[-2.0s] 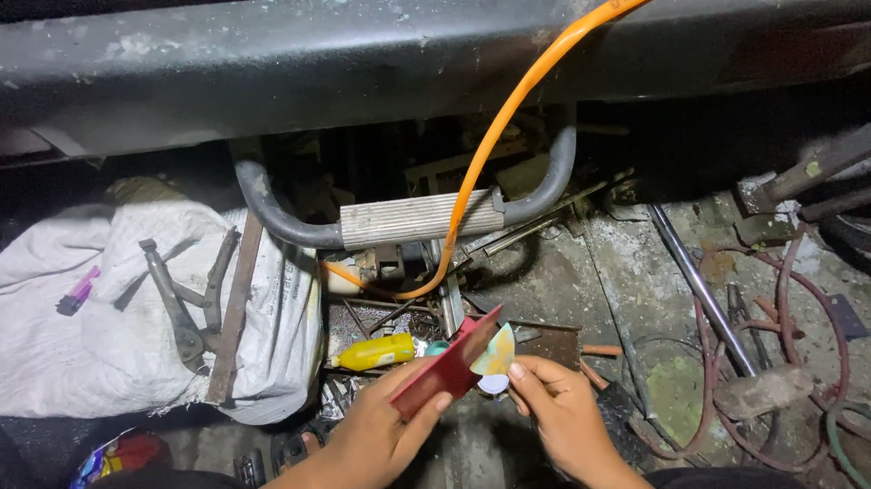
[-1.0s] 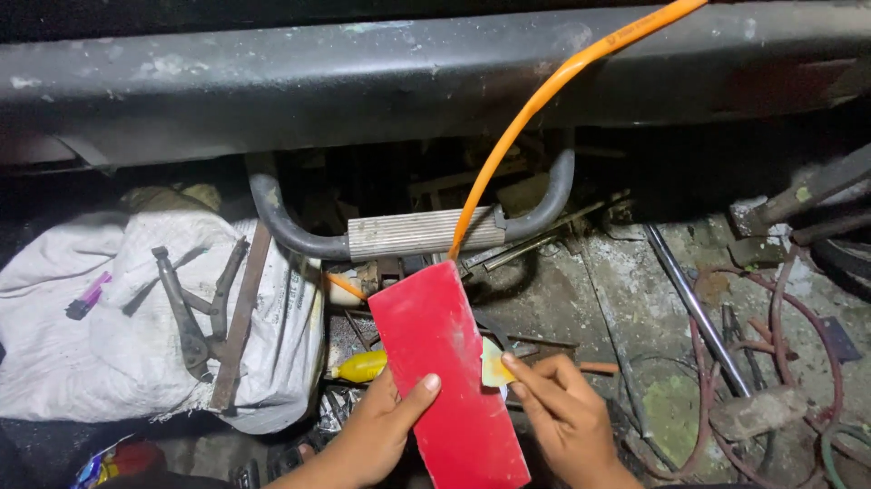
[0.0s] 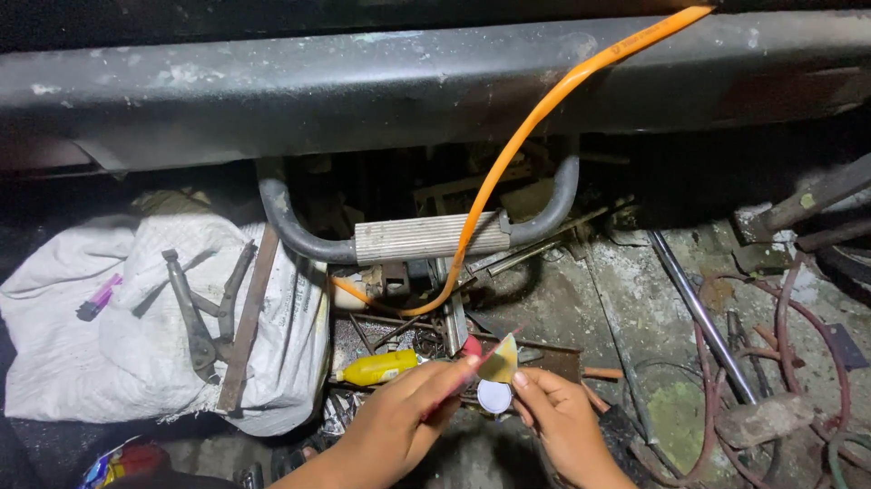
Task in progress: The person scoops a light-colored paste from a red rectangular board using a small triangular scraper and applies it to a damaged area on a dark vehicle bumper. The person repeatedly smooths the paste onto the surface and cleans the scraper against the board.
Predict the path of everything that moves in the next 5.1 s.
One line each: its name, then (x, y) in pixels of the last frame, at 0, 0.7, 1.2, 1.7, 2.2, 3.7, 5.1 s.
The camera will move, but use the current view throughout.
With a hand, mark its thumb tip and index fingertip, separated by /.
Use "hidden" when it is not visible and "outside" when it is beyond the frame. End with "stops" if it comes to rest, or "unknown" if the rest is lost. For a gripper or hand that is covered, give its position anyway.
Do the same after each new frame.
red rectangular board: (463, 369) (443, 373) (446, 372) (444, 346) (469, 362) (486, 377) (459, 362)
left hand: (449, 405)/(472, 365) (429, 361)/(441, 354) (431, 369)/(447, 358) (439, 380)/(445, 374) (452, 396)/(467, 357) (449, 418)/(481, 363) (448, 393)/(456, 380)
right hand: (517, 376)/(506, 399) (529, 377)/(517, 353) (530, 370)/(520, 340) (516, 372)/(504, 384) (527, 366)/(526, 399) (525, 378)/(507, 384) (514, 378)/(515, 414)

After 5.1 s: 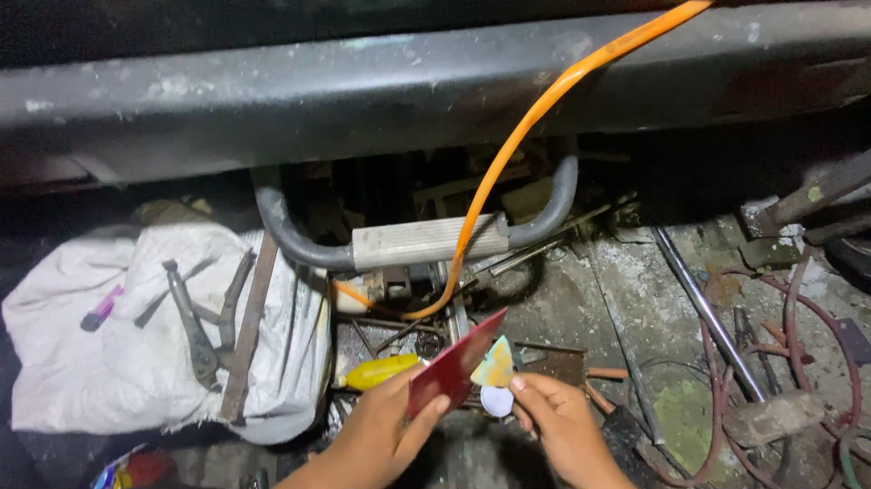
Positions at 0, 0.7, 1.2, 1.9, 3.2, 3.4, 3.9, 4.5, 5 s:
red rectangular board: (456, 367) (416, 332) (393, 280) (352, 185) (307, 146) (322, 150) (312, 165) (313, 168) (316, 172)
small yellow triangular scraper: (498, 368) (517, 335) (511, 286) (502, 209) outside outside outside outside outside
left hand: (445, 399)/(454, 385) (412, 336)/(422, 333) (380, 272)/(396, 261) (335, 188)/(352, 168) (315, 167)/(339, 159) (328, 171)/(348, 162) (318, 182)/(337, 176) (320, 189)/(345, 194) (321, 195)/(346, 193)
right hand: (514, 381)/(516, 417) (529, 342)/(536, 384) unknown

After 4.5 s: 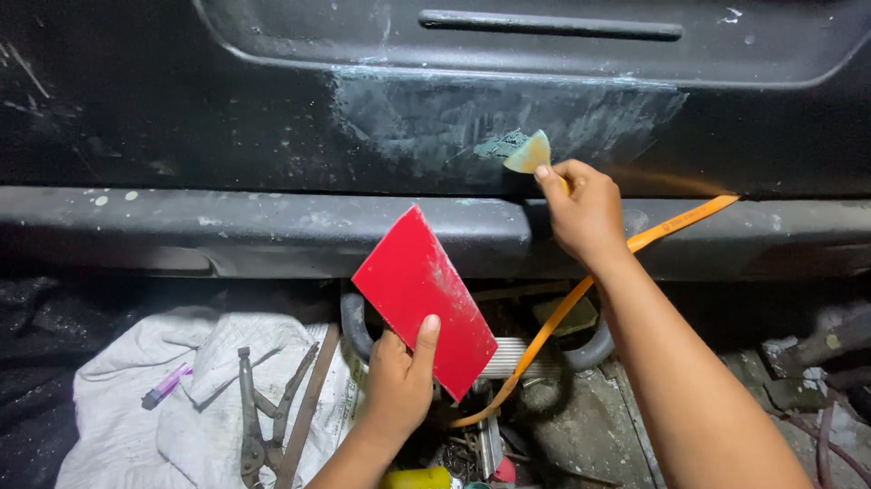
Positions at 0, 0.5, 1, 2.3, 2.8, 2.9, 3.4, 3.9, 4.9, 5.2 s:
red rectangular board: (425, 302) (428, 306) (421, 307) (424, 318) (488, 401) (493, 413) (494, 457) (461, 407) (465, 422) (455, 399)
small yellow triangular scraper: (533, 158) (512, 147) (533, 180) (579, 206) (537, 434) (541, 437) (595, 423) (567, 440) (526, 460) (539, 451)
left hand: (434, 323)/(444, 324) (436, 329)/(445, 324) (430, 327)/(438, 328) (432, 335)/(437, 321) (498, 431)/(500, 419) (502, 448)/(505, 441) (495, 466)/(500, 472) (469, 436)/(477, 420) (471, 443)/(476, 430) (466, 433)/(473, 426)
right hand: (543, 169)/(545, 190) (536, 201)/(513, 155) (554, 235)/(533, 186) (589, 261)/(575, 213) (559, 452)/(540, 454) (560, 459)/(543, 460) (614, 455)/(598, 437) (592, 477)/(575, 445) outside/(538, 459) (564, 472)/(545, 463)

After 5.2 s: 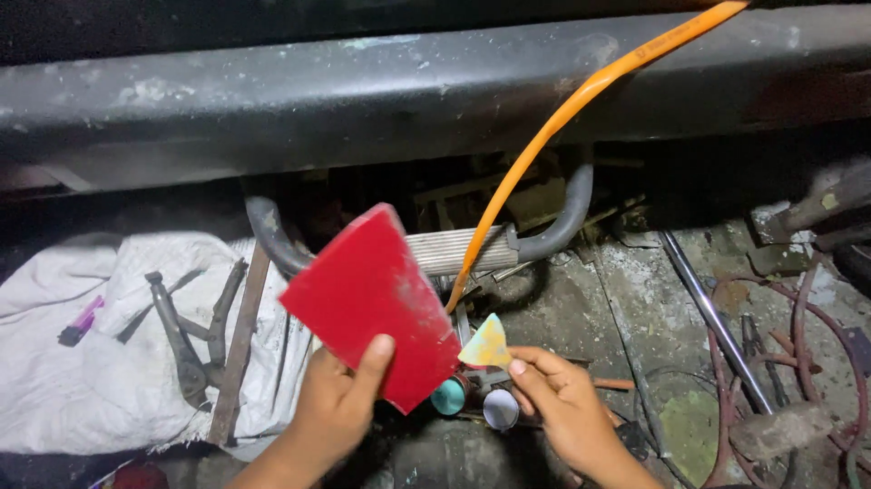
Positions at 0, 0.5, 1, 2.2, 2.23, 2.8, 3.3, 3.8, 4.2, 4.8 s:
red rectangular board: (373, 307) (450, 360) (398, 328) (428, 360) (427, 360) (385, 313) (482, 388) (417, 349) (425, 334) (410, 330)
small yellow triangular scraper: (490, 348) (501, 342) (477, 353) (491, 345) (479, 352) (482, 358) (564, 313) (539, 361) (554, 363) (498, 352)
left hand: (385, 343)/(400, 333) (444, 386)/(445, 390) (396, 337)/(405, 316) (426, 367)/(437, 360) (426, 366)/(437, 357) (394, 348)/(406, 352) (434, 400)/(466, 359) (419, 379)/(459, 369) (382, 337)/(417, 321) (418, 364)/(423, 371)
right hand: (515, 365)/(498, 358) (523, 361)/(506, 354) (511, 379)/(493, 349) (518, 373)/(508, 339) (509, 377)/(496, 344) (507, 371)/(488, 369) (576, 346)/(556, 352) (500, 419)/(520, 409) (506, 395)/(544, 400) (502, 368)/(510, 386)

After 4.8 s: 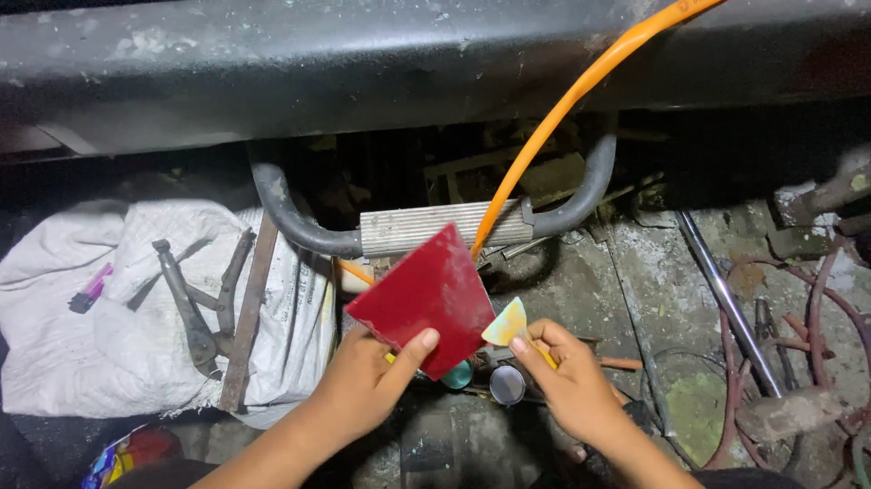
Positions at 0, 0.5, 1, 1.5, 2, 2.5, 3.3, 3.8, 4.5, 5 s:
red rectangular board: (423, 302) (459, 330) (433, 319) (438, 343) (474, 356) (422, 297) (398, 296) (412, 314) (459, 366) (426, 334)
small yellow triangular scraper: (512, 327) (536, 321) (505, 323) (514, 324) (573, 307) (556, 332) (545, 325) (498, 341) (513, 349) (513, 347)
left hand: (432, 335)/(436, 344) (451, 359)/(436, 383) (425, 327)/(448, 331) (439, 355)/(464, 307) (430, 359)/(465, 320) (408, 319)/(463, 311) (413, 313)/(421, 302) (435, 343)/(442, 319) (469, 389)/(462, 388) (426, 330)/(441, 329)
right hand: (516, 343)/(523, 361) (537, 339)/(533, 343) (537, 345)/(518, 318) (529, 341)/(517, 332) (583, 331)/(562, 333) (511, 369)/(509, 359) (513, 351)/(550, 361) (502, 359)/(514, 363) (513, 369)/(517, 377) (533, 359)/(516, 332)

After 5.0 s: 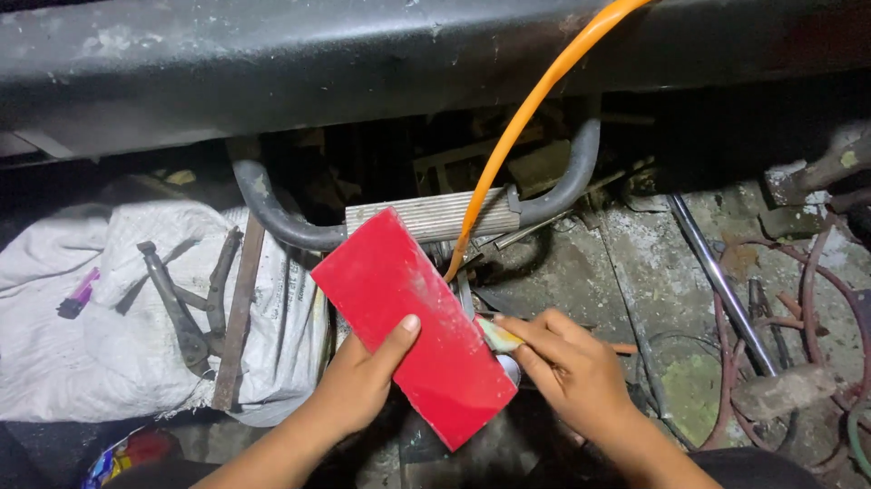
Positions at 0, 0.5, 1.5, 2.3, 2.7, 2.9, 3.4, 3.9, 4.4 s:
red rectangular board: (412, 326) (416, 336) (442, 342) (391, 299) (446, 340) (425, 328) (383, 299) (439, 365) (380, 294)
small yellow triangular scraper: (501, 336) (509, 340) (521, 328) (503, 314) (498, 325) (528, 304) (507, 304) (525, 312) (479, 323)
left hand: (411, 321)/(428, 320) (409, 338)/(434, 329) (453, 368)/(463, 357) (411, 329)/(412, 324) (448, 366)/(446, 365) (444, 342)/(471, 330) (405, 333)/(415, 314) (445, 375)/(468, 334) (399, 316)/(408, 295)
right hand: (521, 347)/(503, 320) (529, 343)/(505, 305) (526, 347)/(516, 336) (521, 328)/(510, 318) (512, 336)/(500, 350) (540, 326)/(528, 317) (526, 328)/(518, 315) (541, 325)/(533, 353) (510, 348)/(489, 317)

